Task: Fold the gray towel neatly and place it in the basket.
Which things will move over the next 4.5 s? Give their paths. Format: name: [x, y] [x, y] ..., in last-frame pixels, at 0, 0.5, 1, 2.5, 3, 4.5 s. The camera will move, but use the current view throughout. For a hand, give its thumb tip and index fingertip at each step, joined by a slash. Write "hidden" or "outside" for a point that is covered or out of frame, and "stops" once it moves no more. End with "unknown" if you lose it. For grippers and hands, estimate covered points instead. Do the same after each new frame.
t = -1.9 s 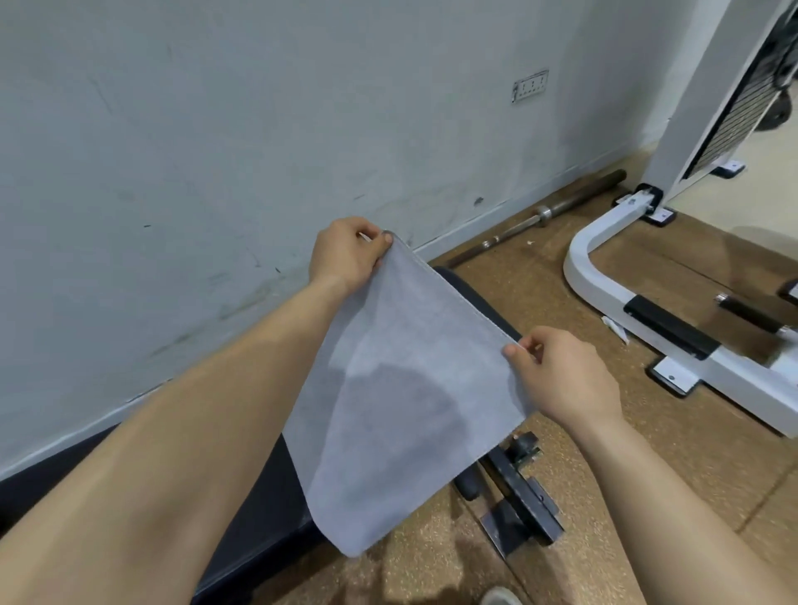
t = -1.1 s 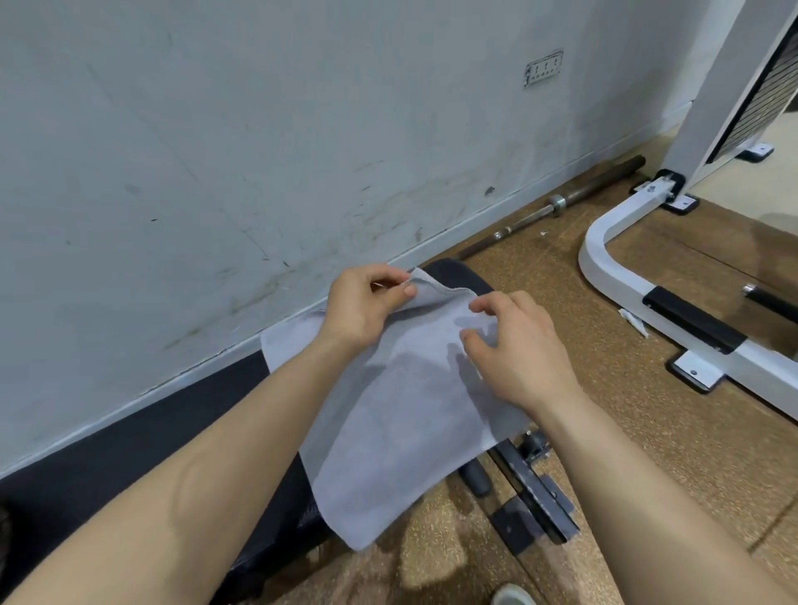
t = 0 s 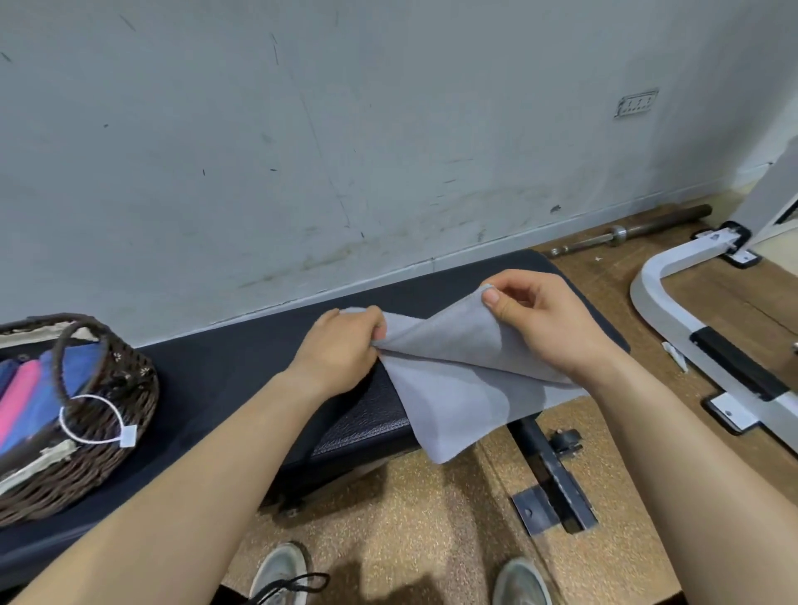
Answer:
gray towel: [468, 372] [412, 389] [383, 485] [356, 340] [359, 346] [356, 383]
left hand: [375, 347]/[374, 337] [302, 349]/[296, 367] [243, 409]/[238, 410] [277, 370]/[280, 367] [273, 388]/[270, 391] [278, 383]/[253, 344]
right hand: [484, 292]/[476, 302] [496, 284]/[496, 303] [495, 322]/[494, 344] [449, 318]/[450, 320] [460, 345]/[459, 342] [372, 397]/[365, 354]

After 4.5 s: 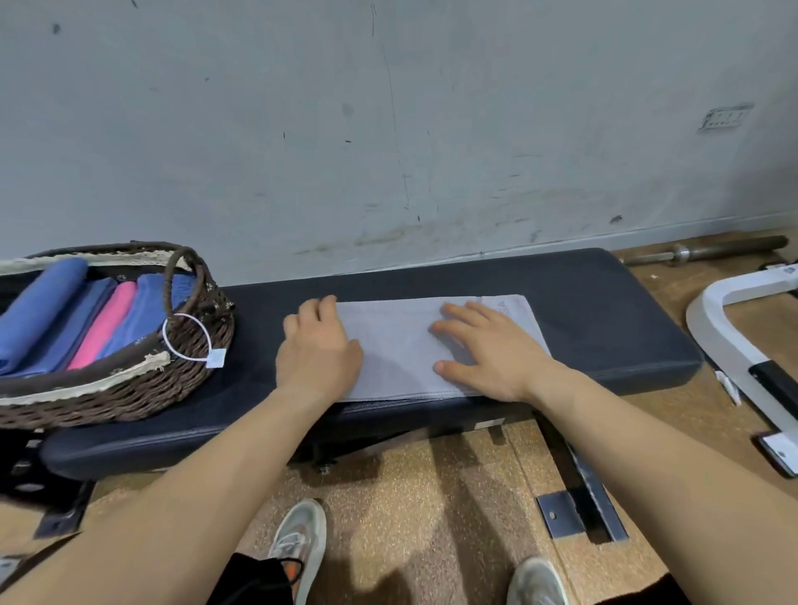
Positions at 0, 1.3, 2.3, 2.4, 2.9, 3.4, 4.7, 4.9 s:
gray towel: [421, 348] [441, 349] [453, 354] [447, 353] [450, 353] [453, 351] [437, 343] [438, 339]
left hand: [347, 336]/[327, 297] [441, 278]/[430, 267] [437, 306]/[444, 289] [432, 318]/[435, 291] [440, 334]/[436, 295] [419, 336]/[395, 346] [392, 321]/[392, 311] [392, 315]/[393, 302]
right hand: [437, 362]/[432, 322] [485, 339]/[487, 316] [465, 318]/[464, 283] [457, 332]/[467, 291] [461, 342]/[477, 299] [463, 361]/[461, 333] [477, 327]/[473, 324] [480, 327]/[489, 315]

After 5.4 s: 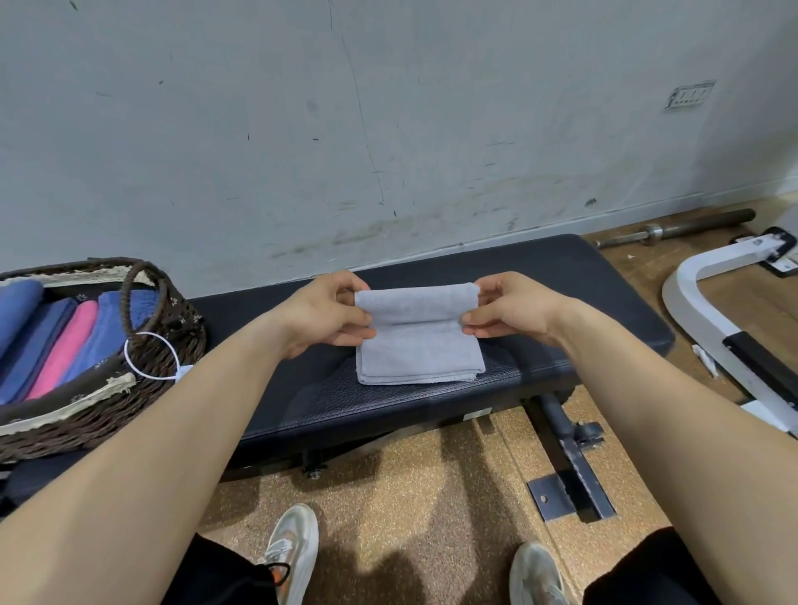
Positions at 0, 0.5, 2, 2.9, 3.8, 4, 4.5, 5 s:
gray towel: [418, 334] [420, 351] [432, 360] [427, 363] [350, 396] [248, 351] [13, 291] [56, 340]
left hand: [368, 322]/[371, 304] [362, 360]/[363, 349] [415, 310]/[406, 317] [412, 309]/[405, 284] [358, 393]/[330, 368] [255, 342]/[219, 342] outside [7, 344]/[5, 333]
right hand: [464, 322]/[459, 307] [473, 345]/[465, 338] [441, 298]/[450, 304] [439, 313]/[447, 296] [382, 400]/[385, 365] [287, 329]/[278, 304] [31, 236]/[27, 222] [68, 296]/[76, 281]

